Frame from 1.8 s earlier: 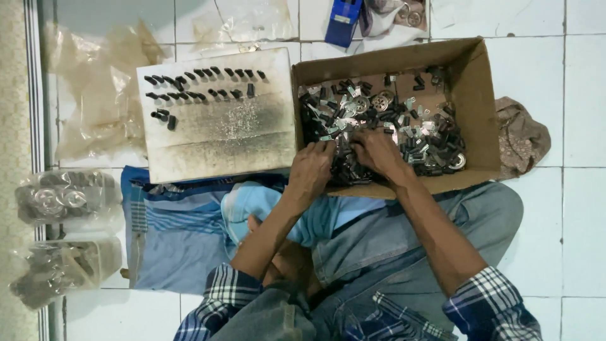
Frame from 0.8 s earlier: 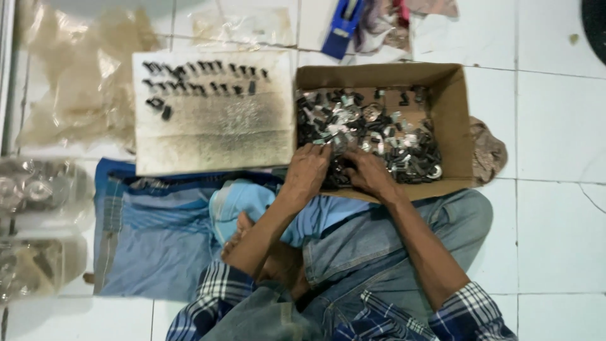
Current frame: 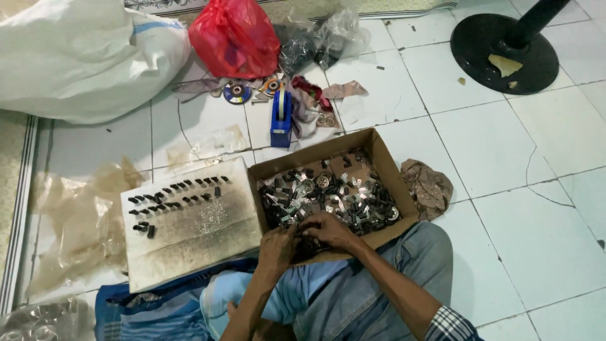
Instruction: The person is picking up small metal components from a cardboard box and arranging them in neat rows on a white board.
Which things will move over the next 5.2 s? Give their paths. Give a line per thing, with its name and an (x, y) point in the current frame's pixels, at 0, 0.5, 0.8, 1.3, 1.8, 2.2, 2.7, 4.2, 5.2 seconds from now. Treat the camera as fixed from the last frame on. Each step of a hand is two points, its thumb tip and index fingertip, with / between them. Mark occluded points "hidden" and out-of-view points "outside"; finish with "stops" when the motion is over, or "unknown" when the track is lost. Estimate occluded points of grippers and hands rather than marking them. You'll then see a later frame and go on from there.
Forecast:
small black and silver metal component: hidden hidden hidden hidden (292, 228) (287, 238) (289, 241) (175, 236) (145, 228)
left hand: (296, 241)/(294, 227) (296, 240)/(296, 234) (295, 238)/(296, 234) (301, 240)/(298, 237) (287, 241)/(287, 233) (277, 245)/(273, 237) (277, 250)/(280, 248) (160, 254)/(155, 243) (137, 247)/(127, 241)
right hand: (305, 236)/(299, 229) (305, 234)/(302, 231) (306, 234)/(303, 231) (307, 229)/(304, 223) (312, 218)/(308, 211) (287, 239)/(287, 232) (293, 242)/(292, 238) (163, 239)/(155, 237) (152, 229)/(135, 224)

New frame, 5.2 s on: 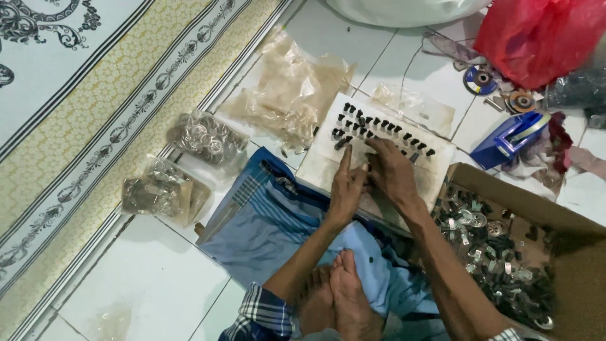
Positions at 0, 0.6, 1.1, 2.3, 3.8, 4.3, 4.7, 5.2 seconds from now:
small black and silver metal component: hidden hidden hidden (450, 269) (462, 254) (461, 253) (452, 254) (449, 253)
left hand: (365, 163)/(349, 147) (445, 253)/(473, 233) (452, 256)/(460, 245) (445, 260)/(439, 261) (443, 255)/(449, 254) (443, 259)/(457, 248) (450, 261)/(446, 266) (447, 261)/(449, 264)
right hand: (371, 155)/(366, 141) (485, 254)/(485, 247) (455, 264)/(458, 257) (438, 277)/(446, 263) (465, 260)/(463, 253) (455, 263)/(449, 257) (456, 231)/(458, 224) (461, 236)/(467, 231)

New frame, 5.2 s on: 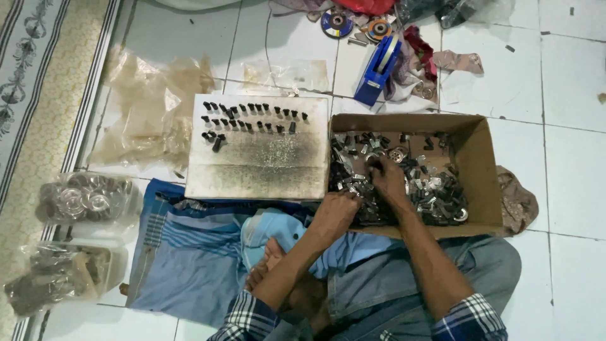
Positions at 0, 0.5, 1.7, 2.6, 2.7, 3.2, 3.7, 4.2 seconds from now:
right hand: (368, 169)/(372, 162) (391, 151)/(388, 146) (378, 189)/(377, 177) (393, 182)/(386, 174) (398, 180)/(390, 171) (401, 172)/(398, 164) (371, 163)/(369, 152) (363, 170)/(356, 158)

